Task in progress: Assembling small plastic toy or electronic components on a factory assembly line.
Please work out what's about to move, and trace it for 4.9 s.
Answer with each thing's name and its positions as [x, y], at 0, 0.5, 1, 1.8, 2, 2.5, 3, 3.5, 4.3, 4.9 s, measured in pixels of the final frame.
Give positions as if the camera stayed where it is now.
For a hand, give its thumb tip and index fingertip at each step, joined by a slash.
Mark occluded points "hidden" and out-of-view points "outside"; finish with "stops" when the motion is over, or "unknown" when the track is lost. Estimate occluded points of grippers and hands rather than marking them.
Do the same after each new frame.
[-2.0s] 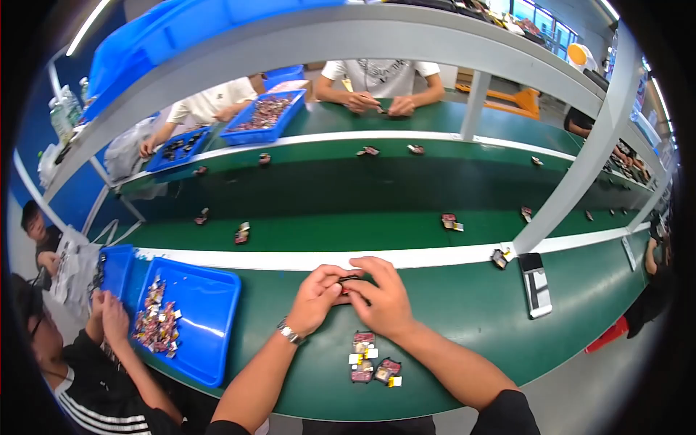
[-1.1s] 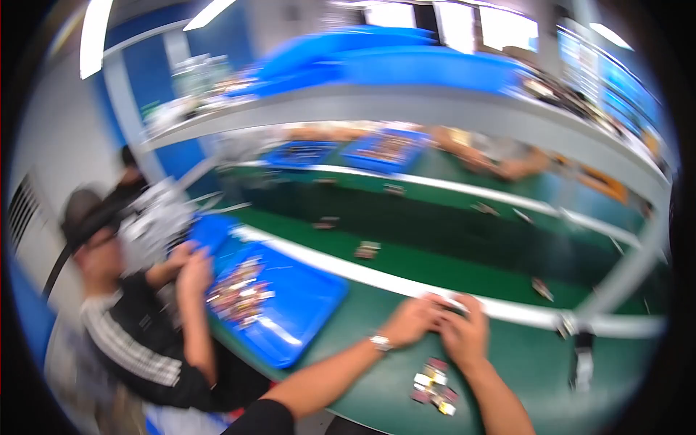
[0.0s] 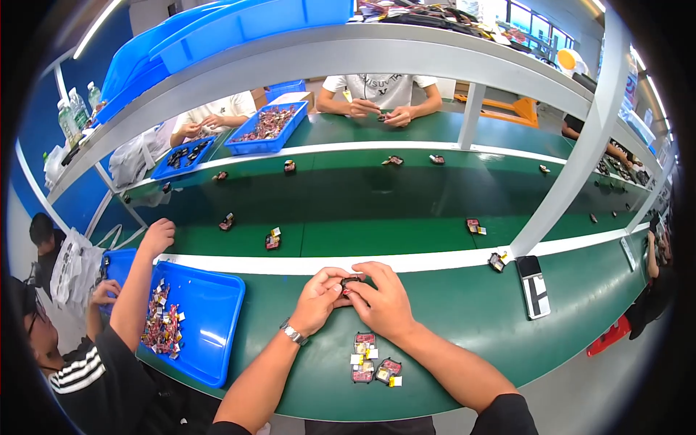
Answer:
right hand: [355, 294]/[353, 284] [351, 293]/[347, 284] [350, 293]/[344, 284] [350, 291]/[345, 282] [352, 289]/[349, 281] [356, 289]/[351, 284] [353, 287]/[351, 279] [348, 288]/[349, 281] [346, 291]/[347, 278] [351, 239]/[372, 227]

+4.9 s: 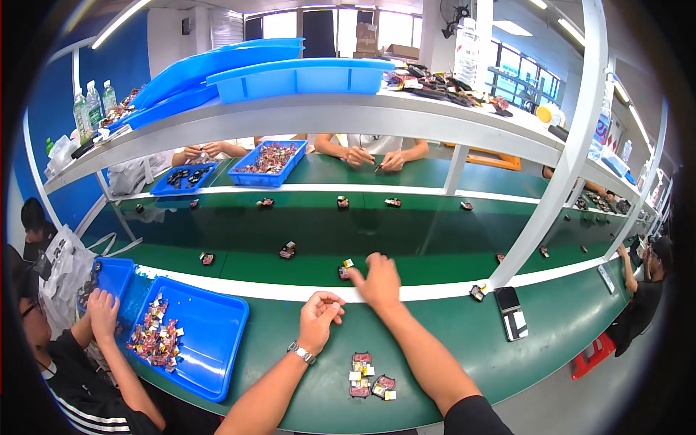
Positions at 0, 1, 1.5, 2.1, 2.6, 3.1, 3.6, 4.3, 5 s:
black plastic module with red circuit board: [346, 271] [362, 309] [356, 307] [348, 307] [351, 309] [355, 309] stops
left hand: [336, 305]/[337, 300] [322, 300]/[328, 291] [327, 306]/[325, 296] [341, 307]/[344, 297] [345, 313]/[351, 298] [343, 313]/[350, 301] [338, 311]/[345, 300] stops
right hand: [351, 273]/[370, 263] [340, 312]/[342, 301] [337, 313]/[335, 302] [358, 316]/[352, 308] [356, 316]/[355, 310] [355, 318]/[353, 313] [350, 316]/[348, 310] [347, 317]/[343, 309] [346, 317]/[343, 308]

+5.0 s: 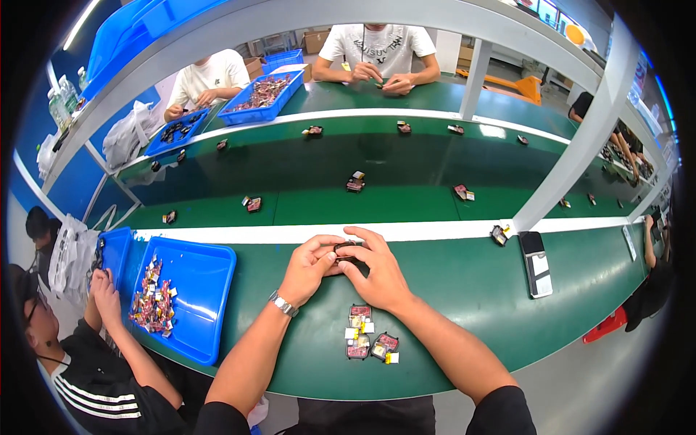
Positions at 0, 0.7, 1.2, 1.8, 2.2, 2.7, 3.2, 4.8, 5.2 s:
black plastic module with red circuit board: [347, 251] [341, 254] [345, 254] [344, 254] [434, 200] stops
black plastic module with red circuit board: [356, 183] [356, 183] [356, 183] [356, 183] [388, 181] [403, 179] [379, 228] [331, 247] [328, 248]
left hand: [333, 252]/[341, 240] [341, 253]/[350, 239] [343, 252]/[349, 243] [338, 251]/[338, 241] [334, 253]/[336, 256] [349, 250]/[347, 254] [331, 303]/[324, 304] [340, 249]/[349, 230] [335, 251]/[347, 232]
right hand: [345, 264]/[341, 253] [353, 257]/[353, 250] [351, 257]/[352, 250] [356, 253]/[356, 242] [371, 193]/[388, 182] [401, 184]/[415, 173] [378, 231]/[392, 206] [356, 245]/[351, 232] [351, 255]/[347, 250]

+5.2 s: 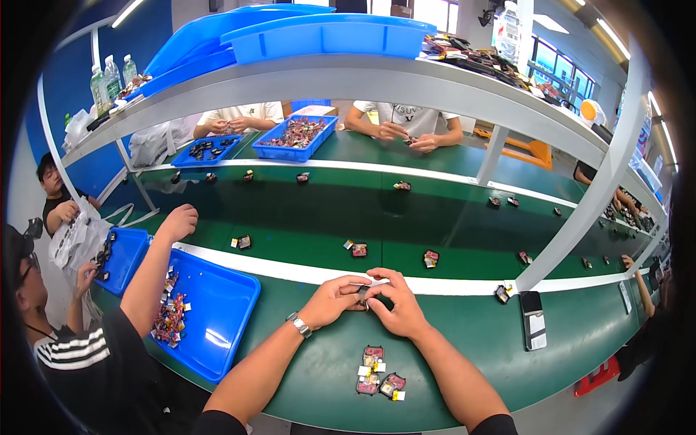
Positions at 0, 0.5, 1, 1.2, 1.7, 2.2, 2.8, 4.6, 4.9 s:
left hand: [357, 296]/[369, 281] [356, 300]/[366, 284] [354, 298]/[363, 285] [355, 297]/[363, 284] [352, 292]/[360, 283] [352, 292]/[358, 282] [350, 290]/[354, 280] [358, 289]/[362, 281] [357, 290]/[361, 284]
right hand: [372, 302]/[369, 297] [368, 301]/[367, 297] [366, 303]/[368, 299] [363, 307]/[365, 302] [361, 302]/[361, 295] [359, 302]/[359, 294] [360, 300]/[357, 291] [365, 294]/[368, 287] [365, 291]/[367, 283]

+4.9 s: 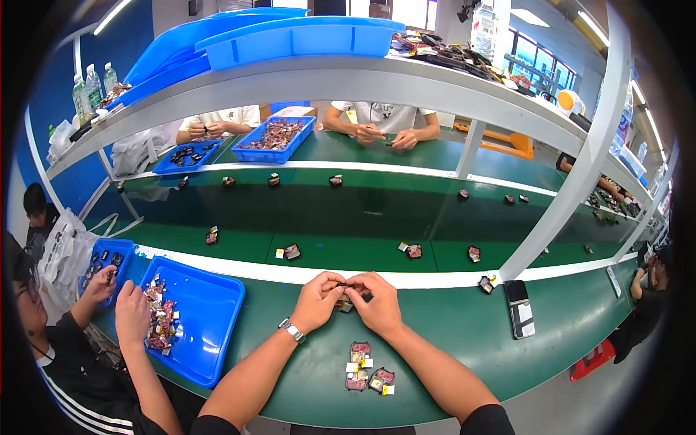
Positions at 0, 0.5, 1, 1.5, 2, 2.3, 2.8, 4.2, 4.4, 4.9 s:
black plastic module with red circuit board: [346, 294] [360, 253] [381, 255] stops
black plastic module with red circuit board: [413, 251] [413, 251] [437, 255] [331, 330] [348, 316] [358, 310] [372, 311] [381, 300] stops
left hand: [341, 289]/[344, 282] [341, 284]/[345, 273] [341, 287]/[345, 279] [344, 292]/[358, 292] [346, 296]/[358, 285] [345, 301]/[357, 286] [344, 302]/[354, 290] [341, 295]/[347, 284] stops
right hand: [348, 290]/[350, 282] [369, 246]/[376, 240] [424, 256]/[438, 244] [365, 312]/[355, 288] [360, 309]/[357, 298] [359, 307]/[357, 302] [355, 311]/[354, 306] [351, 305]/[347, 295] stops

